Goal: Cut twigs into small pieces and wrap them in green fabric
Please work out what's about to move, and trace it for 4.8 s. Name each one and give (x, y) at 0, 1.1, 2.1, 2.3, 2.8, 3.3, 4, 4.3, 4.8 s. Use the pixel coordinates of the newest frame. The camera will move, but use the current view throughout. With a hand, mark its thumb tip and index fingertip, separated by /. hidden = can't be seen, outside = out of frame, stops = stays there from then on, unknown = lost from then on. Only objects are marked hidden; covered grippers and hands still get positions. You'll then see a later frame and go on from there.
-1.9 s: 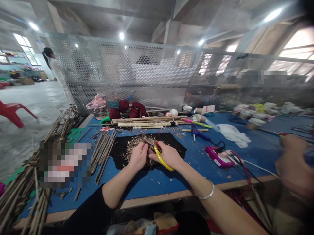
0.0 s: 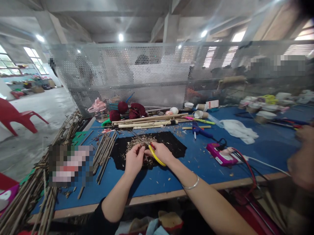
short brown twig: (144, 148) (145, 148) (143, 148) (143, 147) (142, 146) (143, 148) (141, 147) (143, 141) (144, 142)
left hand: (145, 147)/(145, 146) (144, 148)/(146, 152) (144, 148)/(146, 146) (144, 147)/(146, 147) (142, 146)/(145, 150) (143, 147)/(147, 150) (141, 147)/(143, 153) (144, 141)/(146, 146) (143, 143)/(146, 152)
right hand: (145, 151)/(153, 152) (144, 156)/(151, 152) (143, 155)/(152, 152) (143, 153)/(152, 151) (145, 153)/(152, 150) (144, 157)/(149, 148) (144, 155)/(151, 152) (147, 148)/(153, 147) (144, 152)/(150, 143)

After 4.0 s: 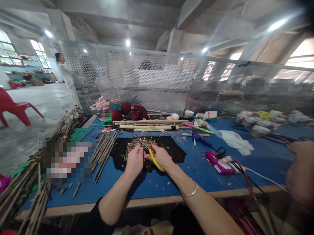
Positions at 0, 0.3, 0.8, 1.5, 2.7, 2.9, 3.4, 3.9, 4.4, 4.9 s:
yellow and red handled scissors: (150, 151) (155, 147) (152, 146) stops
short brown twig: (143, 148) (146, 142) (147, 143) (144, 142) (146, 145) stops
left hand: (143, 148)/(145, 154) (147, 143)/(148, 148) (146, 144)/(148, 154) (145, 142)/(145, 144) (147, 145)/(148, 151) (147, 146)/(149, 148) (146, 145)/(148, 149) (147, 145)/(146, 145) (145, 145)/(148, 145) (145, 145)/(146, 150)
right hand: (145, 157)/(152, 155) (149, 150)/(154, 150) (145, 154)/(152, 145) (146, 153)/(151, 145) (144, 157)/(151, 148) (143, 156)/(151, 146) (144, 153)/(152, 149) (145, 154)/(152, 146) (143, 156)/(151, 147) (146, 153)/(153, 149)

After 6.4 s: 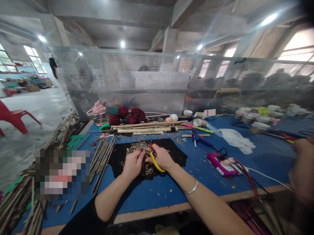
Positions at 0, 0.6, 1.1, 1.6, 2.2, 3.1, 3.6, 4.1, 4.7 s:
yellow and red handled scissors: (151, 153) (150, 147) (147, 146) (147, 148) stops
short brown twig: (144, 151) (139, 144) (140, 143) (140, 146) stops
left hand: (145, 153)/(146, 159) (140, 145)/(142, 145) (141, 143)/(141, 140) (142, 146)/(142, 143) (142, 147)/(142, 144) (141, 147)/(142, 143) (141, 147)/(144, 145) stops
right hand: (145, 160)/(152, 154) (145, 153)/(149, 146) (142, 154)/(147, 143) (141, 155)/(148, 146) (141, 157)/(149, 148) (142, 152)/(148, 150) stops

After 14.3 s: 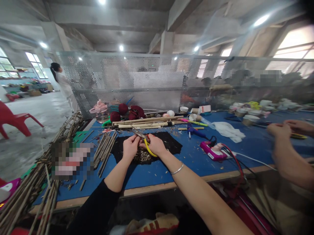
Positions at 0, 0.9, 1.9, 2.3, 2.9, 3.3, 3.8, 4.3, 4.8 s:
short brown twig: (139, 137) (139, 136) (132, 133) (138, 136) (139, 136) stops
left hand: (140, 137)/(142, 138) (140, 137)/(138, 135) (133, 134)/(135, 134) (138, 135)/(137, 134) (139, 136)/(138, 133) (140, 136)/(138, 133) (140, 138)/(141, 138) (140, 138)/(141, 139) (142, 137)/(142, 136)

